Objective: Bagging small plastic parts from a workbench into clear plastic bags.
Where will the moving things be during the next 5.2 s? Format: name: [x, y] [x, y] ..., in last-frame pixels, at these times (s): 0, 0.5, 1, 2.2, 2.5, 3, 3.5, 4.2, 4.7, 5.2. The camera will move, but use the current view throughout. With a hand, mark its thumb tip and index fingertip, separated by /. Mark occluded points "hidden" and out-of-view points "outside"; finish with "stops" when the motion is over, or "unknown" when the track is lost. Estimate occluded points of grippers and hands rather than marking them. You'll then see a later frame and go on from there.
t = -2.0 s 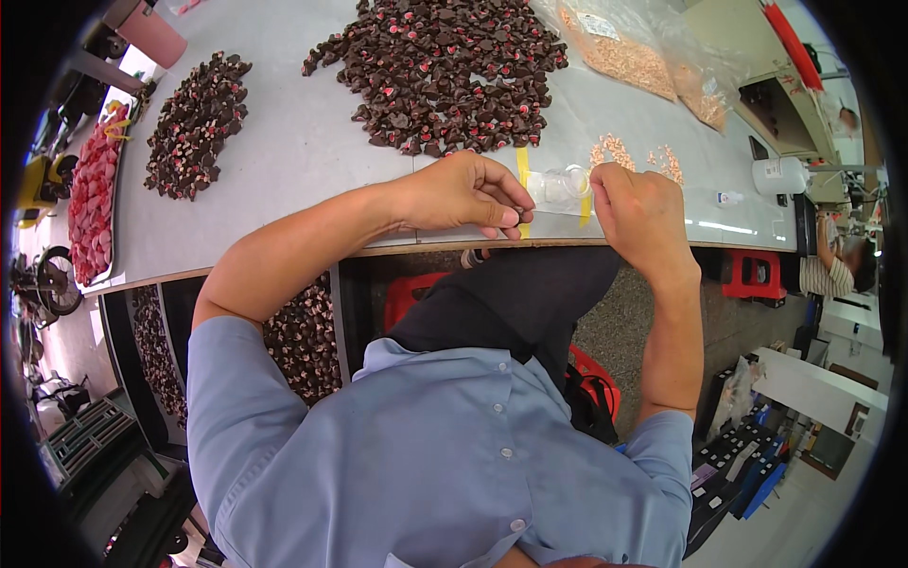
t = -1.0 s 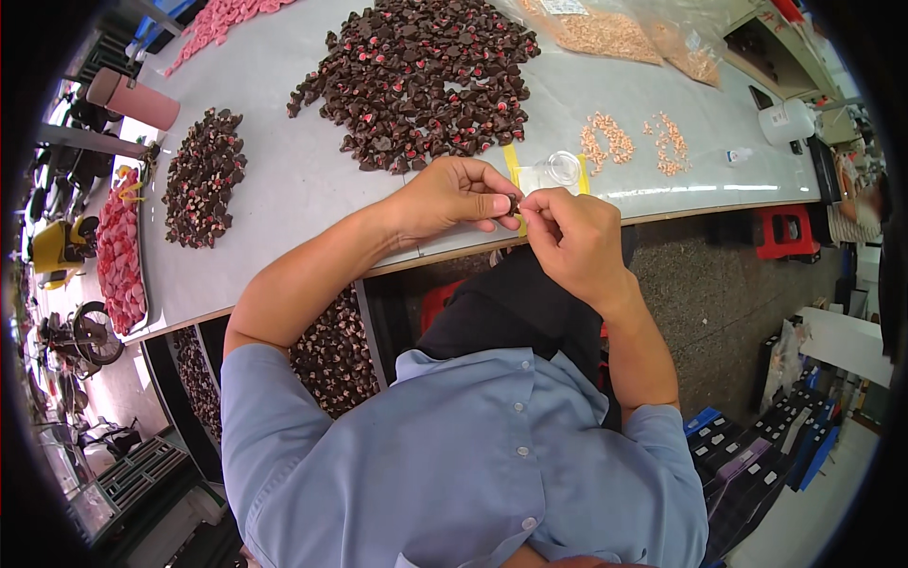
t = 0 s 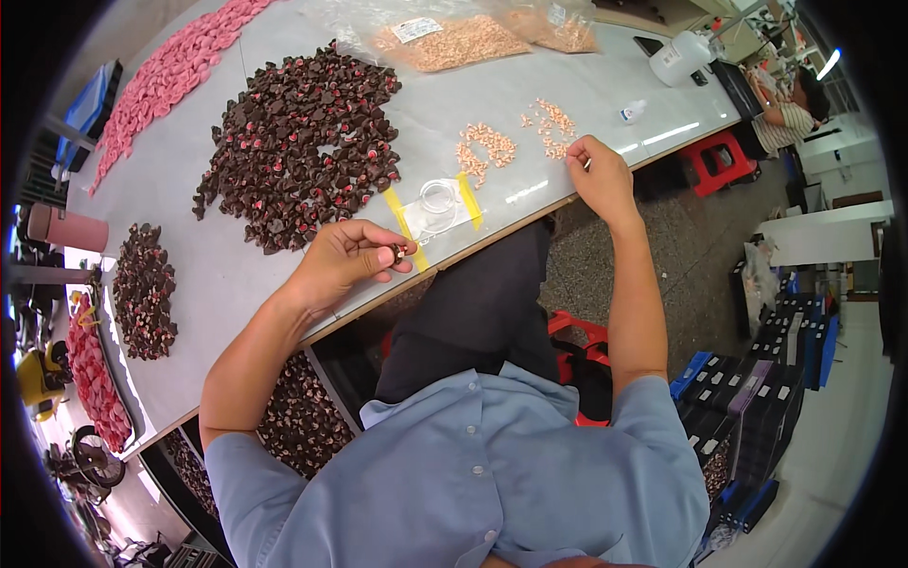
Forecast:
small dark brown plastic part: [399, 253] [401, 254] [412, 259] [407, 271] [407, 272] [417, 266] [415, 250] [415, 248] [411, 254] [404, 274]
tiny peach plastic piece: hidden hidden hidden [405, 256] [408, 256] [419, 256] [421, 248] [426, 238] [406, 250] hidden
left hand: [395, 250]/[399, 243] [395, 251]/[403, 244] [405, 254]/[412, 247] [402, 253]/[402, 259] [404, 256]/[406, 261] [411, 257]/[410, 262] [408, 254]/[418, 243] [404, 248]/[416, 240] [404, 253]/[412, 244] [402, 271]/[408, 268]
right hand: [571, 157]/[575, 154] [569, 153]/[575, 154] [557, 175]/[561, 176] [416, 256]/[419, 253] [420, 256]/[421, 256] [432, 251]/[432, 248] [472, 183]/[473, 181] [438, 228]/[438, 226] [420, 241]/[421, 241] [408, 255]/[423, 243]

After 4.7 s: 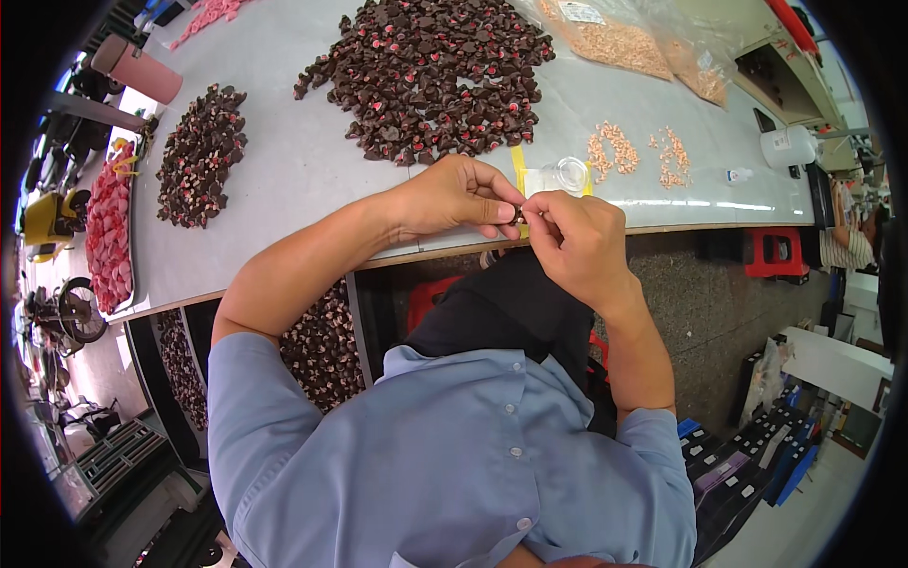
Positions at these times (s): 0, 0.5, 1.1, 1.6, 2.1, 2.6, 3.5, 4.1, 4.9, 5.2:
small dark brown plastic part: [518, 216] [506, 232] [467, 199] hidden hidden hidden hidden hidden hidden hidden
small dark brown plastic part: hidden hidden hidden hidden hidden hidden [485, 202] [507, 223] hidden hidden
left hand: [513, 212]/[520, 207] [506, 229]/[508, 228] [463, 196]/[468, 183] [264, 134]/[256, 110] [285, 104]/[272, 82] [305, 87]/[300, 77] [483, 208]/[496, 199] [507, 218]/[505, 220] [508, 228]/[504, 229] [502, 225]/[501, 227]
right hand: [537, 207]/[541, 208] [518, 216]/[537, 211] [697, 189]/[694, 188] [690, 188]/[692, 186] [680, 178]/[682, 176] [686, 185]/[689, 182] [632, 169]/[636, 168] [519, 218]/[528, 216] [522, 226]/[527, 221] [519, 221]/[523, 215]

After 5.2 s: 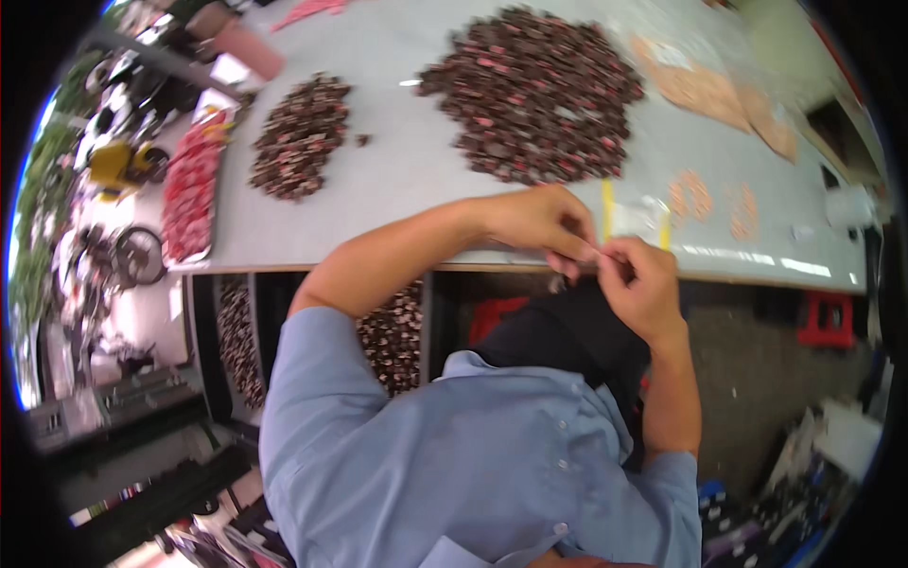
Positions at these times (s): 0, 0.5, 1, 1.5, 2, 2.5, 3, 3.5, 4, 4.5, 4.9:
tiny peach plastic piece: hidden hidden hidden hidden hidden hidden [633, 242] [610, 241] hidden hidden hidden
left hand: [594, 257]/[592, 259] [610, 258]/[610, 255] [611, 257]/[611, 254] [604, 247]/[607, 244] [605, 243]/[608, 238] [604, 239]/[612, 234] [604, 235]/[612, 231] [603, 237]/[610, 233] [600, 235]/[607, 231] [595, 239]/[599, 231] [593, 237]/[600, 230]
right hand: [609, 257]/[613, 252] [623, 253]/[627, 252] [625, 250]/[628, 249] [669, 240]/[672, 239] [686, 228]/[688, 225] [682, 226]/[686, 225] [646, 243]/[648, 240] [621, 241]/[626, 242] [725, 240]/[725, 237] [745, 252]/[748, 253] [744, 251]/[746, 255]

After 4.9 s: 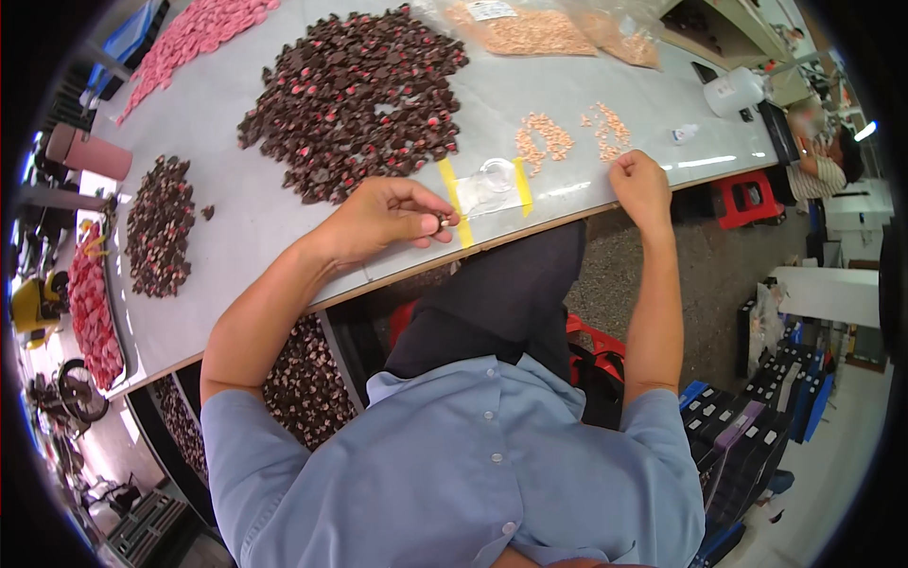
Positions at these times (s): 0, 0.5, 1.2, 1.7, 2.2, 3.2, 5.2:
small dark brown plastic part: [443, 222] [449, 252] [450, 260] [458, 252] [457, 236] [456, 226] hidden
tiny peach plastic piece: hidden hidden [451, 245] [462, 238] [460, 233] [457, 220] hidden
left hand: [437, 220]/[444, 209] [446, 238]/[450, 241] [449, 255]/[447, 251] [454, 243]/[451, 246] [452, 236]/[464, 229] [448, 224]/[458, 217] [208, 187]/[201, 169]
right hand: [618, 164]/[621, 167] [475, 233]/[480, 230] [467, 244]/[469, 240] [477, 235]/[479, 230] [531, 171]/[533, 171] [472, 218]/[475, 216] [630, 155]/[633, 162]

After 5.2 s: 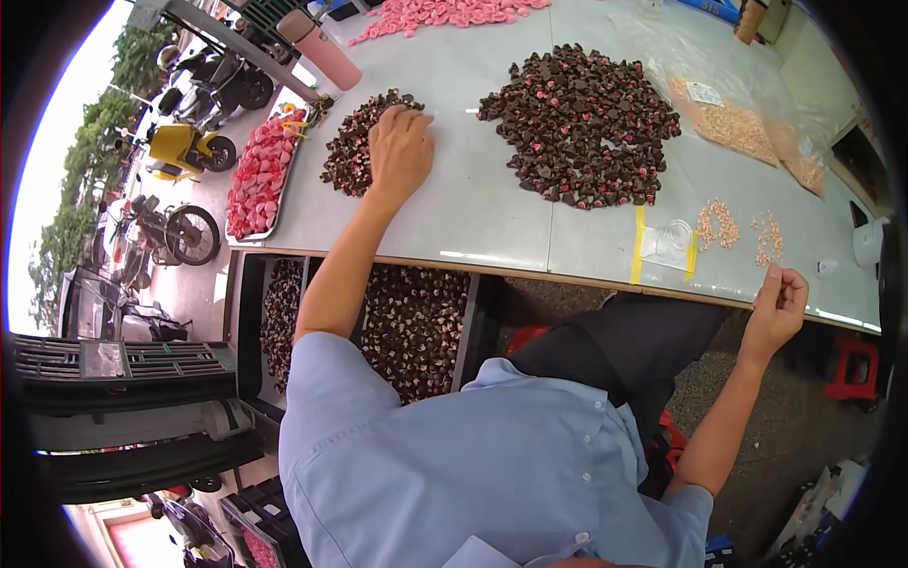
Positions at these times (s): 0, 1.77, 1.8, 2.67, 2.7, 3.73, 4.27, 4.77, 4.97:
small dark brown plastic part: hidden hidden hidden [631, 274] [630, 275] [640, 269] [639, 253] stops
left hand: [432, 134]/[432, 117] [627, 259]/[629, 260] [631, 266]/[634, 267] [638, 259]/[633, 266] [638, 260]/[632, 266] [633, 267]/[640, 265] [636, 249]/[644, 250] stops
right hand: [775, 263]/[776, 270] [697, 276]/[701, 279] [683, 281]/[688, 282] [644, 269]/[648, 269] [645, 269]/[649, 269] [698, 239]/[701, 237] [683, 253]/[684, 251] [651, 263]/[655, 258] [644, 263]/[647, 262]

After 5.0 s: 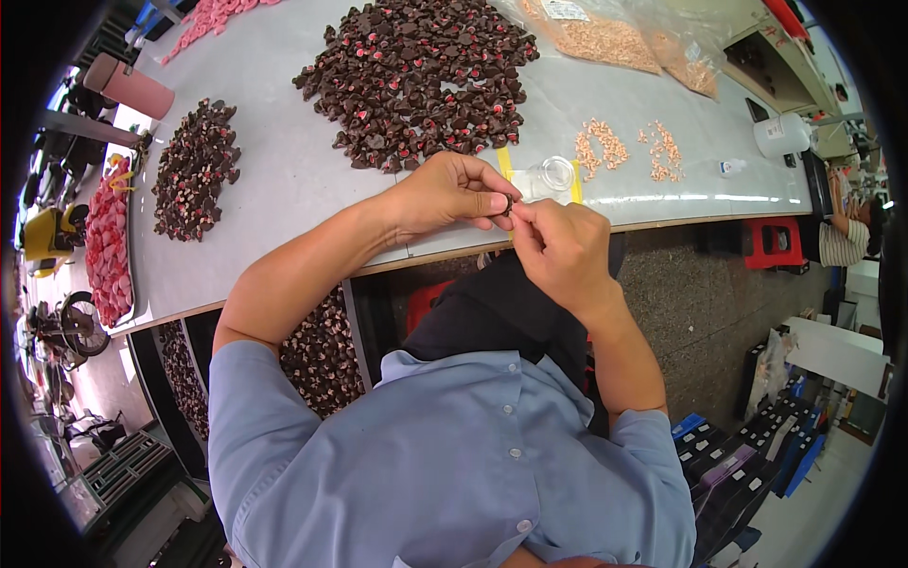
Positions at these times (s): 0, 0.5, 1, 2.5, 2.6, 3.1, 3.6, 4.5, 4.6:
small dark brown plastic part: [508, 204] [505, 209] [503, 211] [508, 249] [506, 250] [516, 241] [515, 225] [516, 216] [516, 216]
tiny peach plastic piece: hidden hidden hidden [514, 232] [512, 234] [525, 229] [524, 222] [523, 210] [520, 210]
left hand: [507, 202]/[515, 199] [503, 205]/[508, 201] [500, 208]/[504, 203] [511, 239]/[506, 240] [510, 240]/[505, 241] [515, 234]/[509, 236] [513, 226]/[518, 224] [509, 214]/[522, 209] [508, 214]/[520, 209]
right hand: [522, 213]/[526, 212] [671, 186]/[670, 183] [655, 181]/[660, 179] [527, 235]/[533, 233] [526, 235]/[533, 233] [539, 228]/[542, 225] [589, 174]/[593, 173] [537, 209]/[542, 207] [535, 209]/[539, 207]

